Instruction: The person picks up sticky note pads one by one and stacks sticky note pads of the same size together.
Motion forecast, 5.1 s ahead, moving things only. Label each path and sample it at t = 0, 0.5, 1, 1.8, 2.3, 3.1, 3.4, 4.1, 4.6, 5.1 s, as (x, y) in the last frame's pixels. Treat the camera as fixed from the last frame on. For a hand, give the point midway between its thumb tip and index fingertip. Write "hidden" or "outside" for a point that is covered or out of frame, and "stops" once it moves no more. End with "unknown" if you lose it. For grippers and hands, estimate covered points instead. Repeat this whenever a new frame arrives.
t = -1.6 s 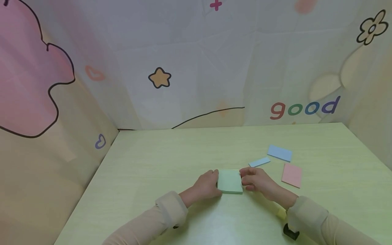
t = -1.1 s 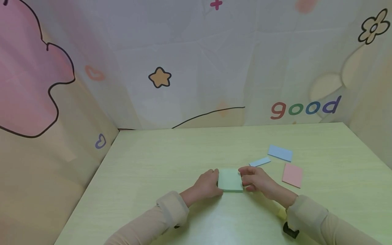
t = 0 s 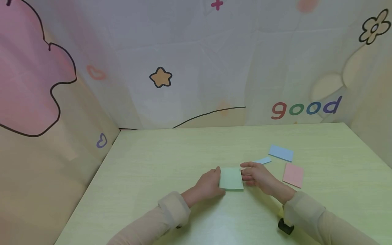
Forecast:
right hand: (239, 165) (238, 165) (237, 165) (239, 165) (239, 167) (242, 171) (242, 171) (243, 176) (250, 177) (258, 173)

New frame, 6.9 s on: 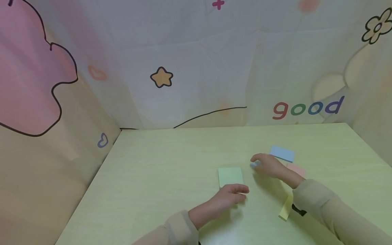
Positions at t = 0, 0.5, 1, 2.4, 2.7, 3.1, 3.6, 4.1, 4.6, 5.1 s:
narrow light blue sticky note pad: (255, 164) (256, 164) (256, 165) (259, 169) (259, 169) (259, 169) (262, 172) (263, 172) stops
left hand: (246, 189) (248, 193) (248, 193) (255, 181) (256, 178) (254, 176) (255, 176) (257, 174) stops
right hand: (250, 161) (251, 163) (252, 164) (258, 160) (258, 160) (259, 160) (259, 160) (258, 162) stops

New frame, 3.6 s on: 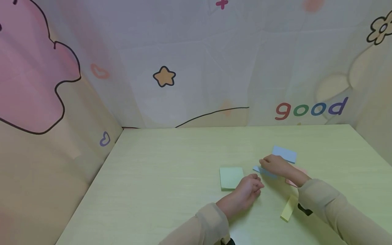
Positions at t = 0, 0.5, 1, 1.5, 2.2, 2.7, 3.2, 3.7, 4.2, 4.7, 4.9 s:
narrow light blue sticky note pad: (265, 172) (265, 173) (264, 174) (264, 175) (261, 178) (261, 179) (259, 179) stops
left hand: (257, 177) (259, 174) (260, 173) (261, 175) (262, 178) (257, 169) (255, 167) (254, 168) (254, 168) (256, 172) (257, 173)
right hand: (262, 161) (260, 162) (260, 163) (259, 164) (255, 167) (258, 157) (258, 160) (257, 161) (256, 162) (258, 172) (262, 178)

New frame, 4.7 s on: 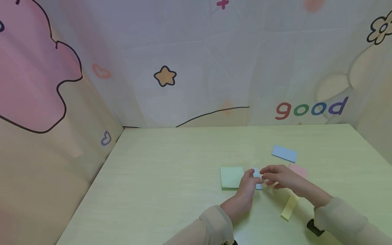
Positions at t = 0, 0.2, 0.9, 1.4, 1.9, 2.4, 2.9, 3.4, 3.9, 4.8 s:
narrow yellow sticky note pad: (290, 207) (290, 207) (290, 207) (290, 207) (290, 206) (289, 204) (288, 201) (286, 200) (281, 196) (273, 189)
right hand: (259, 171) (262, 177) (284, 191) (290, 194) (290, 194) (291, 193) (291, 191) (290, 191) (286, 184) (279, 178)

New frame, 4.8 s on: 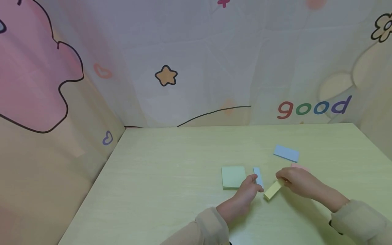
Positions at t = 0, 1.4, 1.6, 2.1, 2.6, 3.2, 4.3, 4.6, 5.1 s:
narrow yellow sticky note pad: (274, 189) (267, 180) (267, 180) (266, 180) (266, 179) (264, 178) (261, 177) stops
right hand: (281, 178) (272, 170) (271, 169) (269, 168) (268, 167) (265, 165) (261, 164) (259, 165) (257, 165)

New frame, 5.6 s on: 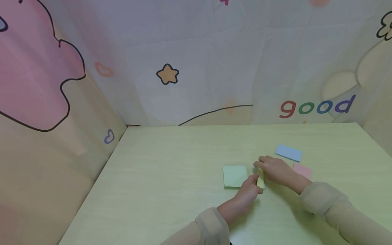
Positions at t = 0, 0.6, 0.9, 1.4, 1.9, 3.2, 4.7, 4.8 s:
right hand: (258, 165) (257, 165) (257, 163) (261, 167) (262, 172) (259, 174) (259, 168) (259, 168)

